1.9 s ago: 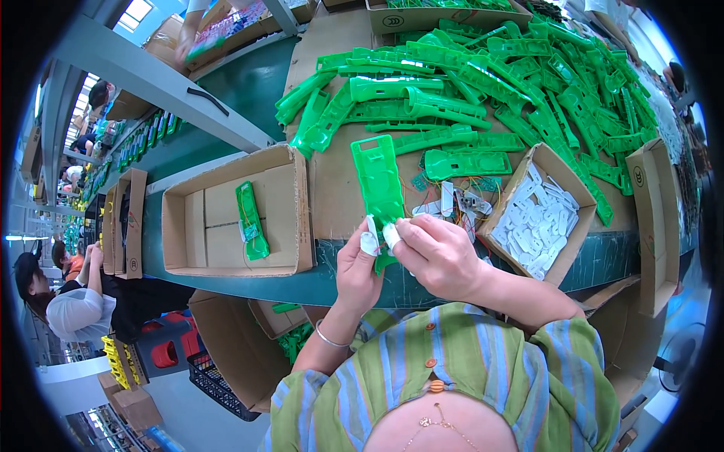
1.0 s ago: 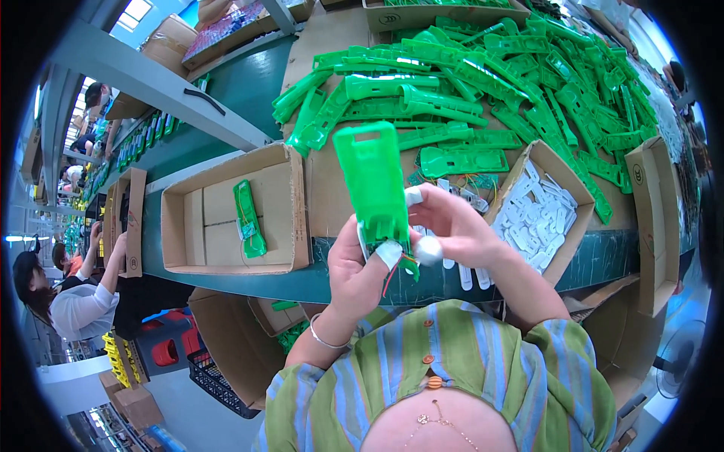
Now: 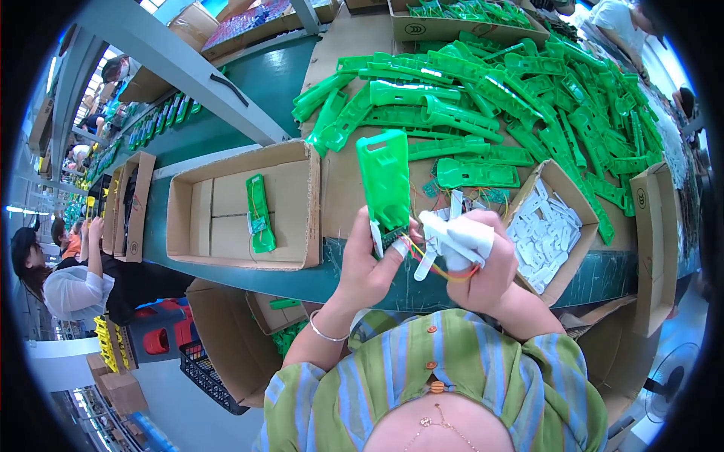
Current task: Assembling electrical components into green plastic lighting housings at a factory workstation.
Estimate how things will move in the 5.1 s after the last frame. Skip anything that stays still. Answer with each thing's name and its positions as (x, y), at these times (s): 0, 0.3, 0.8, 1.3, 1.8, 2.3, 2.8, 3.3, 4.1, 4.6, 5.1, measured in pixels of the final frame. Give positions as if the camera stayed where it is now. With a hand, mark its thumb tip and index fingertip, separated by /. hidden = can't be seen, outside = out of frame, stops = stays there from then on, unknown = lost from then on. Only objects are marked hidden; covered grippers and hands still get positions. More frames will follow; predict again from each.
green plastic housing: (386, 186) (417, 221) (409, 259) (254, 197) (272, 222) stops
green plastic housing: (447, 147) (447, 147) (447, 147) (439, 148) (419, 162) (417, 177) (391, 193) (382, 217) (385, 228) (385, 227) (345, 222)
small circuit board with wired white module: (393, 237) (407, 257) (392, 297) (260, 221) (272, 233) stops
flat white plastic piece: (376, 237) (398, 257) (380, 287) (312, 257) (262, 232) stops
flat white plastic piece: hidden hidden hidden hidden hidden (533, 222) (447, 211) (420, 221) (407, 241) (402, 252) (366, 244)
left hand: (407, 246)/(399, 207) (406, 260)/(406, 218) (400, 310)/(406, 250) (264, 224)/(253, 201) (435, 207)/(432, 186) (429, 241)/(407, 180) (407, 247)/(393, 204) (402, 255)/(389, 219) (397, 259)/(383, 219) (406, 267)/(369, 216) (364, 250)/(345, 218)
right hand: (437, 250)/(453, 219) (461, 202)/(441, 160) (437, 240)/(423, 202) (480, 154)/(474, 142) (477, 238)/(472, 209) (540, 236)/(533, 223) (464, 221)/(442, 206) (426, 229)/(411, 212) (420, 246)/(421, 231) (407, 258)/(409, 255) (395, 169)/(399, 161)

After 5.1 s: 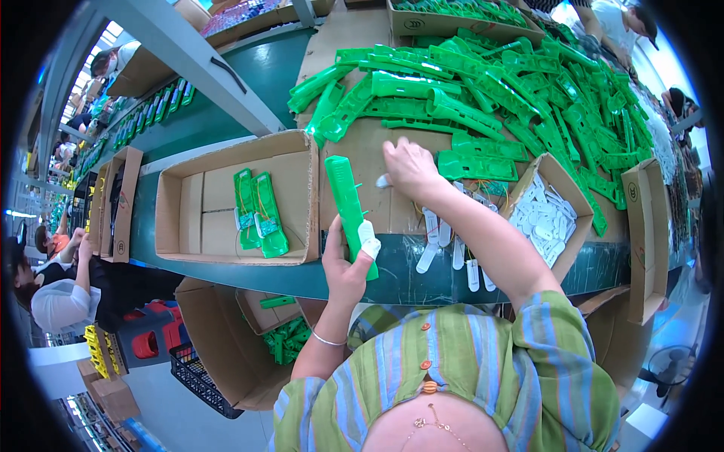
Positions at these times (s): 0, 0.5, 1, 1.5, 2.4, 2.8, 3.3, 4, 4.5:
green plastic housing: (350, 214) (344, 190) (367, 188) (363, 187) (370, 188) (369, 193) (363, 167) (372, 180) (362, 187)
small circuit board with wired white module: (393, 176) (409, 205) (381, 230) (375, 227) (388, 239) (383, 243) (355, 214) (387, 231) (385, 236)
flat white plastic piece: (368, 236) (367, 220) (356, 222) (354, 219) (359, 233) (357, 238) (352, 207) (371, 234) (370, 242)
left hand: (366, 243)/(346, 210) (382, 227)/(360, 182) (353, 224)/(377, 200) (350, 224)/(374, 201) (386, 240)/(383, 208) (385, 237)/(384, 212) (346, 218)/(344, 163) (406, 236)/(390, 206) (405, 238)/(377, 205)
right hand: (394, 162)/(398, 154) (418, 204)/(419, 187) (394, 226)/(394, 215) (401, 234)/(391, 219) (420, 238)/(415, 214) (406, 248)/(398, 218) (432, 247)/(423, 233) (412, 243)/(417, 217) (401, 247)/(413, 221)

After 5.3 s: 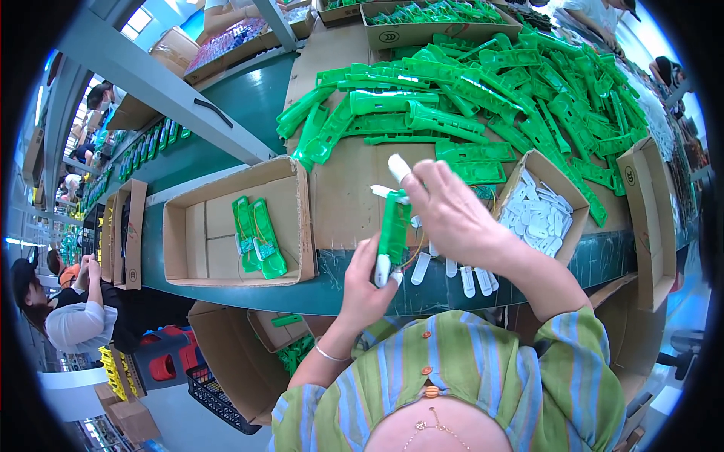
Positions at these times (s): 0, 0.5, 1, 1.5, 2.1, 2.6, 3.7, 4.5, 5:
green plastic housing: (394, 232) (383, 251) (251, 220) (290, 217) stops
green plastic housing: hidden hidden hidden (422, 164) (376, 176) (379, 187) (379, 217) (358, 205) (322, 212)
green plastic housing: (473, 172) (473, 172) (473, 172) (455, 193) (480, 160) stops
green plastic housing: (475, 151) (475, 151) (475, 151) (456, 170) (452, 143) stops
green plastic housing: hidden hidden hidden hidden (390, 187) hidden (360, 219) stops
small circuit board with wired white module: (393, 269) (375, 301) (258, 243) (291, 230) stops
small circuit board with wired white module: hidden hidden hidden hidden (414, 203) (414, 203) (414, 203) (412, 206) (383, 217)
flat white plastic piece: (382, 269) (362, 276) (319, 250) (282, 227) stops
flat white plastic piece: hidden hidden hidden hidden hidden (529, 200) (402, 242) (370, 220) (344, 233)
left hand: (391, 269)/(384, 229) (388, 293)/(382, 242) (262, 240)/(242, 216) (400, 187)/(386, 161) (383, 209)/(369, 198) (375, 216)/(354, 199) (411, 262)/(362, 204) (367, 227)/(364, 205) (351, 237)/(345, 199)
right hand: (426, 207)/(408, 175) (413, 226)/(397, 196) (454, 138)/(448, 106) (481, 177)/(475, 157) (529, 209)/(522, 201) (527, 204)/(526, 188) (406, 244)/(408, 233) (420, 205)/(415, 196) (401, 212)/(400, 203)

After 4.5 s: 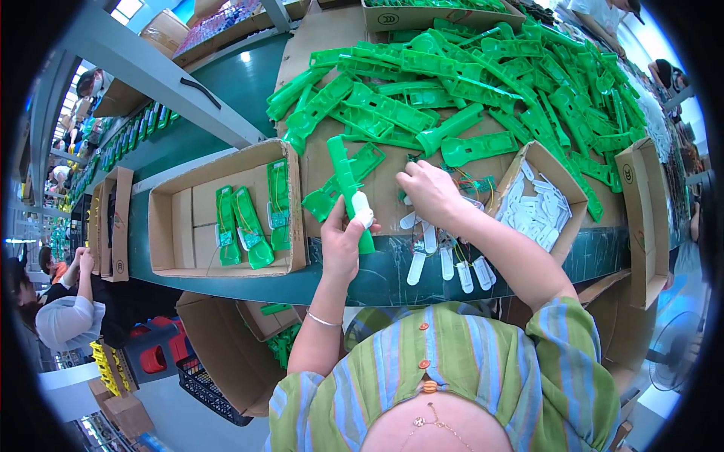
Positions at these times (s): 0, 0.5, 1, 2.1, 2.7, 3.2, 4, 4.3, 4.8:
green plastic housing: (350, 192) (313, 202) (329, 196) (389, 215) (384, 220) (373, 200) (370, 200) (367, 201) (372, 193)
small circuit board with wired white module: (406, 194) (378, 207) (393, 212) (396, 259) (430, 217) (383, 242) (378, 244) (377, 245) (383, 243)
flat white plastic piece: (362, 208) (337, 224) (334, 222) hidden (365, 241) (359, 233) (361, 232) (361, 233) (366, 237)
left hand: (360, 216)/(356, 193) (344, 228)/(338, 187) (339, 223)/(353, 192) (389, 255)/(389, 243) (390, 256)/(375, 233) (342, 228)/(370, 211) (355, 234)/(363, 206) (352, 237)/(364, 214) (389, 248)/(364, 205)
right hand: (414, 193)/(409, 184) (397, 202)/(396, 192) (407, 208)/(408, 199) (410, 244)/(407, 235) (441, 220)/(444, 206) (400, 244)/(399, 231) (397, 258)/(392, 241) (397, 256)/(394, 241) (405, 251)/(400, 241)

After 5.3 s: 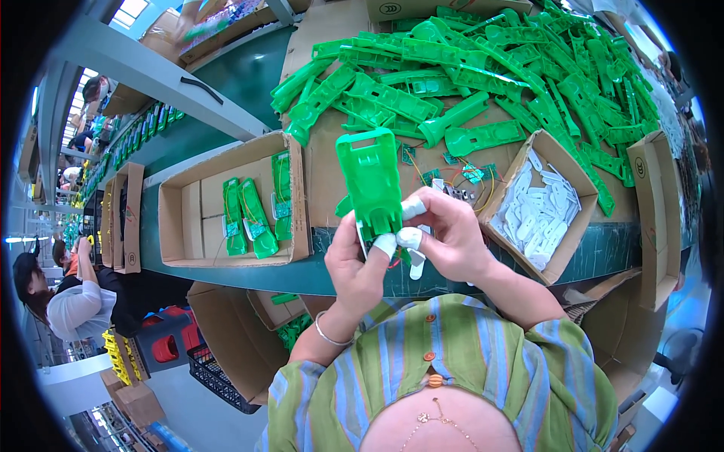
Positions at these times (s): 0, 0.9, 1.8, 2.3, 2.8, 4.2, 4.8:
green plastic housing: (373, 190) (350, 169) (398, 217) (410, 237) (377, 237) (259, 201) (259, 201)
green plastic housing: (391, 97) (391, 97) (391, 97) (391, 97) (391, 97) (379, 174) (390, 205)
small circuit board with wired white module: (380, 241) (368, 227) (398, 258) (398, 280) (370, 281) (257, 210) (257, 210)
flat white plastic piece: (362, 237) (354, 226) (384, 254) (385, 265) (354, 274) (248, 209) (248, 209)
flat white plastic piece: hidden hidden hidden hidden hidden (533, 201) (409, 223)
left hand: (388, 242)/(374, 205) (388, 232)/(375, 196) (398, 265)/(388, 213) (405, 290)/(403, 218) (375, 287)/(380, 237) (404, 222)/(382, 186) (412, 259)/(389, 201)
right hand: (403, 243)/(399, 212) (396, 229)/(399, 206) (419, 200)/(409, 175) (420, 191)/(410, 156) (394, 212)/(375, 174) (546, 215)/(539, 201) (414, 229)/(417, 193)

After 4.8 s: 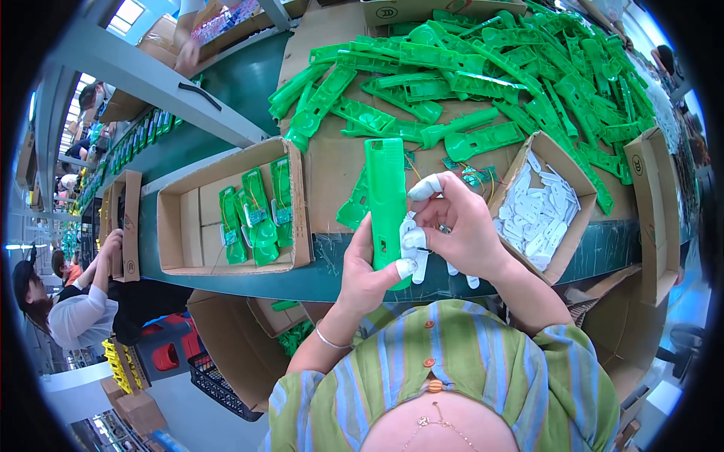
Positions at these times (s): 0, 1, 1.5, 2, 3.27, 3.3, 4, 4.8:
green plastic housing: (388, 209) (360, 217) (351, 222) (333, 191) (350, 185) (350, 185) (365, 188) (364, 189)
small circuit board with wired white module: (408, 159) (408, 159) (408, 159) (404, 170) (362, 230) (362, 229) (368, 232) (376, 238)
flat white plastic piece: (408, 226) (387, 235) (365, 243) (346, 207) (340, 220) (340, 220) (352, 222) (357, 235)
left hand: (413, 263)/(388, 205) (395, 259)/(348, 203) (370, 258)/(351, 215) (348, 216)/(344, 190) (337, 227)/(355, 199) (338, 227)/(356, 200) (351, 232)/(365, 201) (384, 243)/(377, 208)
right hand: (414, 232)/(416, 196) (397, 247)/(399, 241) (403, 226)/(396, 221) (418, 164)/(411, 157) (386, 226)/(377, 212) (386, 228)/(376, 214) (393, 247)/(388, 230) (415, 244)/(410, 230)

